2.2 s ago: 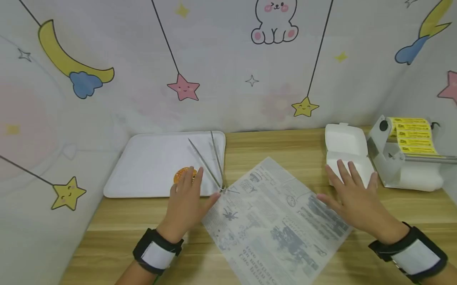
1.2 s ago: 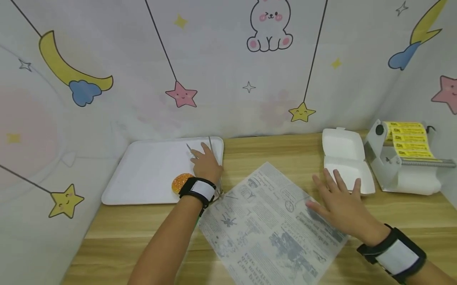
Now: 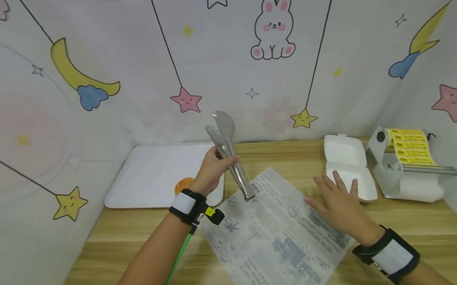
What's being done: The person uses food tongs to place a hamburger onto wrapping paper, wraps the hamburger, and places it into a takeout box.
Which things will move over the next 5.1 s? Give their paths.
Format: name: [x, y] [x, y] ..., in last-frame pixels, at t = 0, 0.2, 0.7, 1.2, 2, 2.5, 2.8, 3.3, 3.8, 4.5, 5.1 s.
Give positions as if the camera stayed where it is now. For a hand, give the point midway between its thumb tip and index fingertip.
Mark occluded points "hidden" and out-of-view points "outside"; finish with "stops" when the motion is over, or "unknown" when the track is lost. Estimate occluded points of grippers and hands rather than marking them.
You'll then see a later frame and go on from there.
metal food tongs: [228, 154] [235, 155] [249, 157] [248, 155] [242, 153] [224, 174] [210, 188] [206, 193] [225, 182] [311, 221] [316, 229]
sesame bun hamburger: [186, 188] [186, 188] [186, 188] [186, 188] [186, 188] [186, 188] [186, 188] [185, 189] [197, 174] [267, 211] [272, 221]
left hand: [227, 150] [232, 149] [247, 147] [249, 145] [219, 161] [164, 202] [168, 214] [170, 216] [176, 213] [184, 210] [183, 211]
right hand: [302, 186] [294, 180] [268, 179] [273, 176] [256, 169] [241, 184] [227, 195] [223, 199] [248, 191] [330, 228] [335, 238]

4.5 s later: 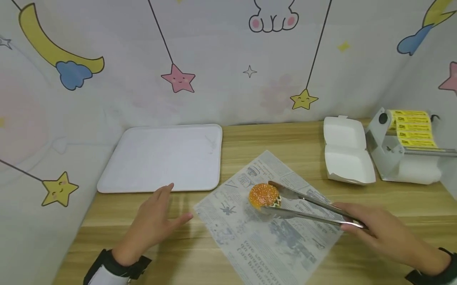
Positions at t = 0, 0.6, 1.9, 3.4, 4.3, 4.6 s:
metal food tongs: [311, 208] [315, 216] [267, 154] [190, 134] [181, 155] [182, 156]
sesame bun hamburger: [264, 197] [270, 207] stops
left hand: [179, 197] [178, 198] [229, 154] [185, 125] [179, 152] [180, 152]
right hand: [328, 214] [332, 223] [282, 169] [289, 170] [298, 174] [297, 177]

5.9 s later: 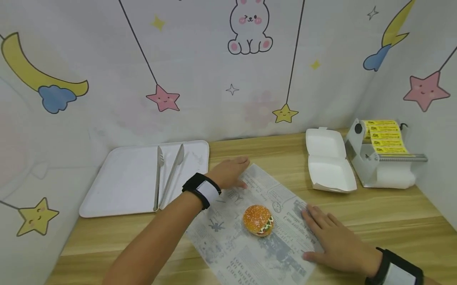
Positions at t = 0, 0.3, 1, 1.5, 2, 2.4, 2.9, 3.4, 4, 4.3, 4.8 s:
newsprint wrapping paper: [256, 232] [256, 232] [257, 231] [257, 230] [260, 239] stops
left hand: [244, 173] [246, 179] [253, 171] [253, 182] [258, 219] [256, 240] [261, 223] [258, 228] stops

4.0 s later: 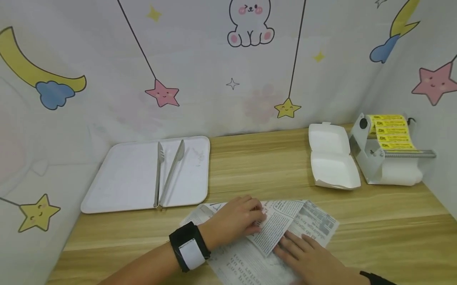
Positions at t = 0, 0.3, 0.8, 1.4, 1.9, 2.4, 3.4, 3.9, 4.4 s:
newsprint wrapping paper: [261, 238] [261, 239] [261, 237] [264, 230] [263, 227] stops
left hand: [259, 224] [258, 224] [259, 223] [258, 219] [257, 208] [249, 207] [254, 198] [254, 194] [254, 201]
right hand: [274, 264] [274, 259] [284, 258] [286, 246] [287, 225] [280, 211] [280, 207] [267, 213] [267, 215]

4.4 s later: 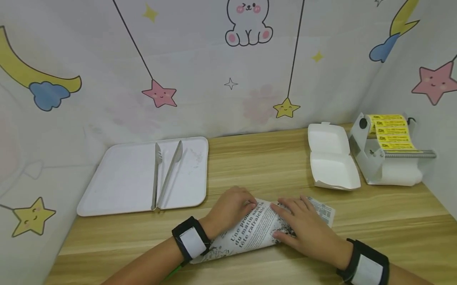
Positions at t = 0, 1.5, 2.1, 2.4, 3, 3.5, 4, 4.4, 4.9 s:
newsprint wrapping paper: [263, 226] [268, 228] [267, 218] [267, 214] [266, 216] [268, 216] [269, 217] [265, 218] [259, 218]
left hand: [252, 203] [258, 225] [259, 219] [257, 213] [257, 215] [260, 217] [260, 218] [261, 218] [251, 206]
right hand: [266, 217] [279, 207] [302, 194] [296, 217] [284, 197] [284, 200] [285, 203] [271, 204] [269, 210]

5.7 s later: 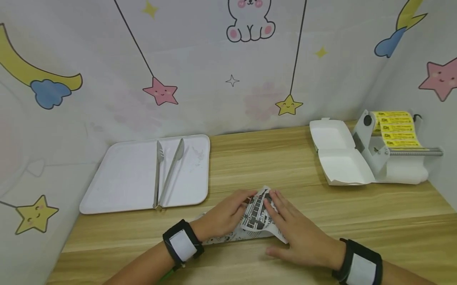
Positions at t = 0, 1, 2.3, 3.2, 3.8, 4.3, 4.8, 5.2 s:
newsprint wrapping paper: [257, 217] [259, 217] [247, 216] [254, 216] [260, 217] [266, 214] [271, 213] [271, 216]
left hand: [250, 200] [254, 210] [216, 204] [225, 192] [238, 204] [257, 209] [263, 212] [261, 210]
right hand: [260, 221] [262, 211] [263, 211] [262, 212] [261, 213] [263, 218] [260, 223] [268, 212]

